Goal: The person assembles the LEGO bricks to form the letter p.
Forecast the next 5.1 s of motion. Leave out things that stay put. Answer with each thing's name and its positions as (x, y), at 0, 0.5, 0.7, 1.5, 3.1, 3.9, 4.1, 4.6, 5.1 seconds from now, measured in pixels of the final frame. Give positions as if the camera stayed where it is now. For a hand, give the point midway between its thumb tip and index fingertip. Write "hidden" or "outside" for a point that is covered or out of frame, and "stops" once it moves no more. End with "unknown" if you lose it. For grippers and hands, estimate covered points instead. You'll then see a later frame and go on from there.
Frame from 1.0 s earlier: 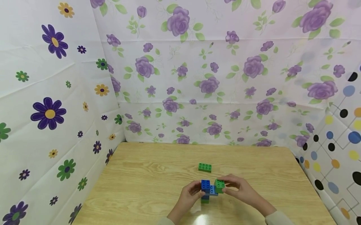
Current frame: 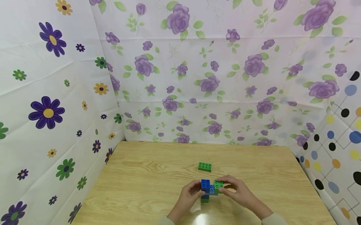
right hand: (215, 182) (215, 181) (214, 180) (215, 165) (206, 165) (208, 165) (208, 164) (210, 164) (212, 167)

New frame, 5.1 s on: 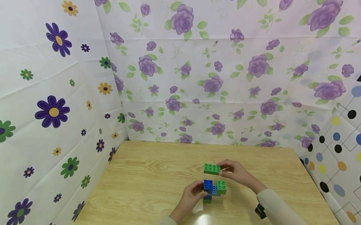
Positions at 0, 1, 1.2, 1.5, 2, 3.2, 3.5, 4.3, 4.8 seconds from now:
long green LEGO brick: (212, 169) (213, 180) stops
right hand: (215, 167) (216, 177) (217, 178) (216, 179) (213, 179) (210, 180) (210, 180) (210, 180) (218, 180)

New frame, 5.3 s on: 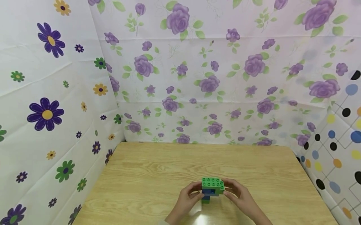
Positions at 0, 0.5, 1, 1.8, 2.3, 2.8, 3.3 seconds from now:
small green square LEGO brick: (221, 187) (218, 184) (213, 178) (211, 177) stops
long green LEGO brick: (211, 183) (208, 177) (205, 169) (204, 169) (203, 170) stops
blue and green LEGO stack: (206, 194) (204, 191) (202, 189) stops
left hand: (201, 186) (198, 182) (196, 177) stops
right hand: (219, 183) (217, 178) (214, 171) (212, 172) (211, 175) stops

